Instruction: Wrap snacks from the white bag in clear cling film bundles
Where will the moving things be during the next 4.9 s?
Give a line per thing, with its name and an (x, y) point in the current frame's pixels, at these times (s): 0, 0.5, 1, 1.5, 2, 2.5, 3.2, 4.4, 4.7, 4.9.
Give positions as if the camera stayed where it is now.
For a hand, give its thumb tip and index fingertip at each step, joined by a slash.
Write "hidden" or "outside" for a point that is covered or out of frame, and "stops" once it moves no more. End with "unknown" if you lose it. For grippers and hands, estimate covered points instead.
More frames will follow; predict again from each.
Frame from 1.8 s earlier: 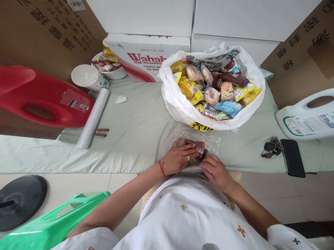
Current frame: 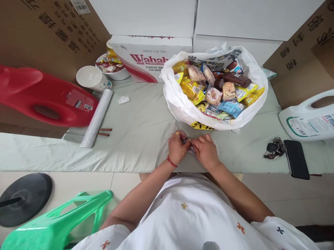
brown cocoa snack bar: (190, 144) (190, 149) (189, 148) (188, 149) (189, 149) (187, 150) (190, 149) (193, 152) stops
clear cling film sheet: (192, 144) (189, 149) (188, 149) (186, 150) (186, 149) (185, 150) (191, 149) (201, 153) (199, 155) (195, 153)
left hand: (188, 141)/(185, 137) (175, 144)/(179, 147) (180, 151)/(174, 138) (169, 156)/(164, 153) (158, 146)/(161, 147) (170, 145)/(167, 149) (187, 148)/(189, 150) (187, 158)/(196, 151) (188, 160)/(197, 151) (190, 162)/(198, 153)
right hand: (194, 143)/(189, 142) (194, 152)/(187, 145) (194, 152)/(186, 146) (194, 152)/(186, 146) (195, 153)/(185, 147) (195, 153)/(183, 149) (190, 154)/(184, 154) (220, 152)/(217, 145) (212, 155)/(213, 157) (199, 152)/(204, 155)

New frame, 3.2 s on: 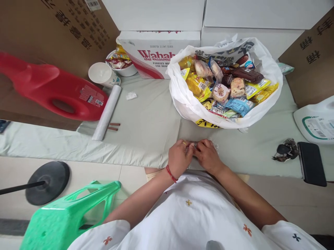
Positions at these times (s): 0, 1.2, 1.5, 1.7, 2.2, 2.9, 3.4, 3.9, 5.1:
brown cocoa snack bar: (194, 146) (197, 149) (197, 150) (196, 150) (187, 147) (194, 145) (205, 155) (302, 85) hidden
small red snack packet: hidden hidden hidden hidden hidden hidden (203, 150) (302, 89) hidden
clear cling film sheet: (195, 147) (205, 151) (203, 153) (199, 150) (187, 147) (195, 145) (206, 155) (302, 85) hidden
left hand: (191, 145)/(192, 147) (191, 155)/(200, 148) (192, 157)/(201, 149) (193, 159)/(202, 151) (181, 155)/(184, 155) (191, 149)/(193, 141) (198, 152)/(195, 160) (192, 155)/(193, 158) (202, 151)/(204, 150)
right hand: (194, 151)/(188, 151) (225, 151)/(222, 144) (216, 153)/(217, 156) (203, 150)/(208, 152) (190, 149)/(185, 144) (212, 143)/(208, 142) (206, 162)/(206, 155) (303, 85)/(320, 82) (205, 150)/(204, 148)

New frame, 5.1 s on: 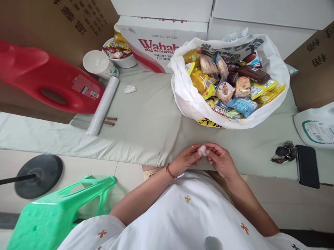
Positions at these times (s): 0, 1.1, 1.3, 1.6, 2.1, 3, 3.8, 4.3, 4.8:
crumpled strip of cling film: (203, 150) (208, 151) (206, 150) (209, 147) (210, 151) (205, 142) (206, 149) (205, 151) (201, 150)
left hand: (203, 151)/(205, 150) (187, 150)/(182, 152) (191, 145)/(191, 140) (202, 151)/(197, 152) (194, 148)/(197, 141) (191, 155)/(187, 156) (199, 159)/(198, 160) (203, 160)/(199, 163) (200, 155)/(196, 160)
right hand: (206, 151)/(205, 148) (216, 145)/(216, 145) (213, 146)/(213, 147) (221, 145)/(222, 145) (217, 153)/(217, 155) (220, 143)/(222, 142) (200, 154)/(203, 159) (199, 154)/(202, 160) (199, 157)/(200, 160)

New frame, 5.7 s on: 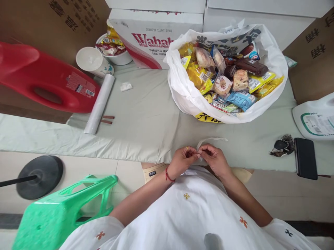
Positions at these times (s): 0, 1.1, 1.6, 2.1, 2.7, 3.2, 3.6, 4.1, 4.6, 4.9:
crumpled strip of cling film: (201, 144) (204, 143) (204, 152) (195, 154) (196, 146) (199, 151) (211, 147) (204, 145) (206, 145) (204, 142)
left hand: (202, 155)/(198, 156) (198, 152)/(193, 154) (198, 162)/(192, 163) (188, 155)/(187, 156) (195, 143)/(195, 150) (199, 141)/(194, 147) (201, 147)/(196, 152) (204, 143)/(201, 158) (202, 150)/(196, 155) (200, 145)/(194, 150)
right hand: (198, 151)/(198, 153) (200, 153)/(200, 157) (205, 152)/(208, 159) (200, 150)/(197, 153) (198, 152)/(196, 153) (201, 152)/(199, 154) (219, 137)/(218, 142) (211, 146)/(209, 146) (216, 141)/(215, 143) (220, 143)/(211, 145)

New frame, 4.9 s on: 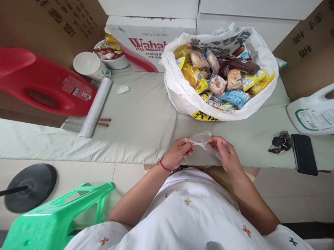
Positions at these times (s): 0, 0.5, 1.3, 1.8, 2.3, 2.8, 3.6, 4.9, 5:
crumpled strip of cling film: (201, 140) (201, 142) (198, 140) (197, 138) (193, 136) (190, 143) (200, 151) (202, 148) (202, 146)
left hand: (197, 143)/(192, 149) (196, 145)/(191, 150) (197, 143)/(192, 148) (189, 142)/(185, 145) (192, 142)/(188, 147) (191, 150)/(186, 153) (188, 150)/(186, 157) (203, 146)/(202, 149) (202, 144)/(199, 149)
right hand: (217, 140)/(209, 143) (209, 145)/(209, 153) (201, 147)/(199, 150) (208, 139)/(207, 143) (198, 142)/(198, 144) (196, 146)/(197, 148) (205, 155)/(206, 156) (210, 143)/(210, 147) (209, 141)/(209, 146)

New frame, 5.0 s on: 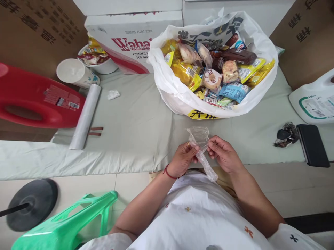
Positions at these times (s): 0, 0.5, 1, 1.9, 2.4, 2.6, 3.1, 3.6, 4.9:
crumpled strip of cling film: (201, 148) (198, 142) (200, 147) (193, 144) (198, 140) (200, 138) (201, 141) (204, 144) (214, 141)
left hand: (201, 147)/(199, 151) (205, 151)/(198, 151) (201, 148)/(194, 152) (198, 148)/(194, 145) (199, 153)/(195, 157) (200, 150)/(196, 155) (198, 136)/(195, 146) (195, 147)/(197, 148) (207, 154)/(200, 161)
right hand: (209, 142)/(210, 147) (201, 144)/(203, 151) (209, 146)/(207, 153) (204, 150)/(205, 156) (213, 146)/(211, 142) (202, 138)/(204, 136) (207, 140)/(204, 144) (206, 142)/(206, 148) (210, 141)/(210, 146)

